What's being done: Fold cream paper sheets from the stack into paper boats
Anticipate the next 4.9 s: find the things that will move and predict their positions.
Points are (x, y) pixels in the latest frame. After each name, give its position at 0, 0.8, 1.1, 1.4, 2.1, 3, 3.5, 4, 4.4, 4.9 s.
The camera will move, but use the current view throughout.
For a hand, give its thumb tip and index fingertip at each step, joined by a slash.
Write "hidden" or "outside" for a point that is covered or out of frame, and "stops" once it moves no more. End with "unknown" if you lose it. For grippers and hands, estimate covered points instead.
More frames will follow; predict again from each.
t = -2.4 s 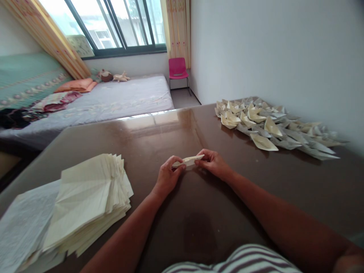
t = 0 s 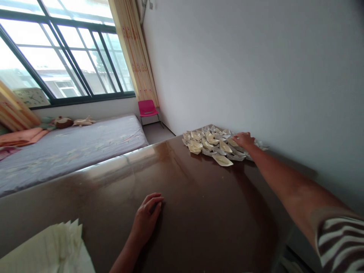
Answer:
cream paper sheet: (34, 256) (34, 256) (34, 256) outside outside outside (140, 190) (145, 196) stops
left hand: (161, 203)/(164, 201) (159, 210)/(166, 203) (72, 232)/(52, 226) (60, 251)/(27, 248) (57, 253)/(32, 240) (19, 270)/(9, 248) (145, 205)/(155, 203) (148, 210)/(149, 201) (144, 202)/(137, 187) (146, 202)/(148, 201)
right hand: (232, 136)/(233, 139) (165, 191)/(161, 190) (166, 191)/(161, 190) (166, 191)/(162, 190) (166, 190)/(162, 190) (166, 190)/(161, 190) (167, 189)/(162, 172) (167, 193)/(166, 196) (166, 184)/(166, 181) (167, 186)/(163, 186)

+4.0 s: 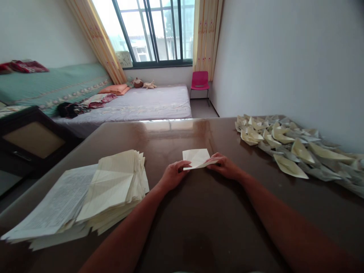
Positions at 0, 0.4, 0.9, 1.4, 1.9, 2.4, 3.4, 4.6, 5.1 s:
left hand: (190, 170)/(191, 164) (187, 162)/(183, 148) (188, 164)/(189, 163) (190, 164)/(188, 163) (197, 174)/(200, 167) (196, 174)/(201, 167) (190, 169)/(189, 165) (192, 171)/(195, 171) (190, 166)/(193, 161)
right hand: (208, 166)/(206, 167) (208, 157)/(208, 154) (208, 159)/(204, 158) (208, 159)/(205, 157) (208, 159)/(205, 157) (204, 169)/(199, 166) (204, 169)/(204, 162) (207, 170)/(203, 171) (204, 160)/(206, 155)

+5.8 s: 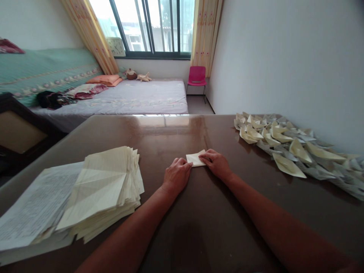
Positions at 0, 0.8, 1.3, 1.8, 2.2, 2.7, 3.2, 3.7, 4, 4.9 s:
cream paper sheet: (196, 159) (196, 158) (197, 158) (197, 158) (196, 159) (195, 159) (200, 160) (199, 162) (200, 162) (205, 166)
left hand: (192, 167)/(193, 167) (195, 174)/(196, 165) (193, 174)/(194, 165) (193, 173)/(195, 166) (193, 172)/(195, 167) (191, 168)/(189, 161) (193, 170)/(197, 170) (193, 176)/(198, 173) (194, 176)/(198, 171) (195, 173)/(200, 170)
right hand: (201, 159)/(199, 158) (201, 157)/(198, 157) (203, 157)/(200, 154) (196, 185)/(193, 161) (200, 175)/(199, 156) (204, 167)/(198, 155) (202, 171)/(200, 149) (208, 169)/(202, 169) (208, 170)/(203, 169) (208, 156)/(206, 145)

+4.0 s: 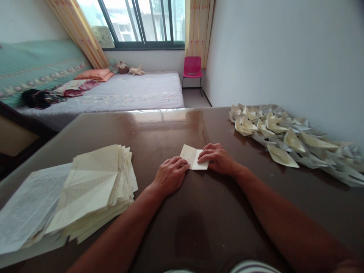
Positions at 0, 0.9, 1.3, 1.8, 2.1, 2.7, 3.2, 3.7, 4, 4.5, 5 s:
cream paper sheet: (194, 158) (199, 161) (187, 156) (187, 156) (186, 155) (186, 155) (185, 155) (185, 155) (186, 154) stops
left hand: (188, 171)/(192, 167) (188, 169)/(193, 166) (184, 165)/(186, 164) (180, 170)/(187, 169) (180, 169)/(185, 170) (181, 171)/(187, 168) (182, 171)/(188, 169) (181, 172)/(188, 169) (183, 170)/(188, 169) (185, 171)/(190, 167) (185, 171)/(191, 167)
right hand: (202, 165)/(197, 164) (201, 151)/(200, 140) (194, 172)/(190, 154) (197, 166)/(196, 168) (195, 160)/(199, 163) (194, 159)/(198, 161) (194, 158)/(199, 160) (194, 158)/(199, 160) (194, 158)/(199, 160) (194, 158)/(199, 160) (201, 159)/(199, 157)

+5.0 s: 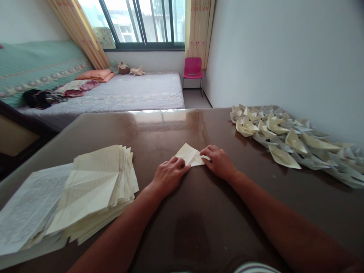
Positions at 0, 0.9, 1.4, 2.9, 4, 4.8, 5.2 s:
left hand: (186, 172)/(191, 168) (171, 168)/(188, 159) (185, 174)/(192, 167) (188, 162)/(185, 164) (187, 160)/(186, 161) (187, 160)/(186, 161) (188, 171)/(191, 166)
right hand: (202, 159)/(200, 157) (201, 159)/(195, 157) (198, 163)/(192, 161) (200, 169)/(197, 164) (199, 168)/(194, 167) (197, 169)/(189, 164) (197, 168)/(191, 165)

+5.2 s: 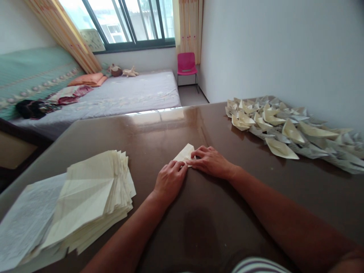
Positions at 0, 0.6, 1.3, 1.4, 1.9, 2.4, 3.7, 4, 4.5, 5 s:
cream paper sheet: (185, 155) (185, 155) (192, 168) (195, 164) (191, 158) (191, 162) stops
left hand: (185, 172)/(188, 166) (179, 168)/(182, 166) (194, 176)/(193, 171) (191, 173)/(192, 166) (178, 166)/(183, 158) (187, 174)/(185, 168) (184, 172)/(185, 171) (185, 170)/(186, 168) (180, 162)/(180, 163) (180, 163)/(182, 157)
right hand: (193, 168)/(187, 164) (192, 165)/(190, 164) (194, 163)/(190, 161) (196, 161)/(191, 159) (198, 157)/(190, 155) (197, 175)/(190, 161) (197, 171)/(190, 160) (197, 168)/(191, 165) (194, 158)/(193, 159) (195, 156)/(196, 157)

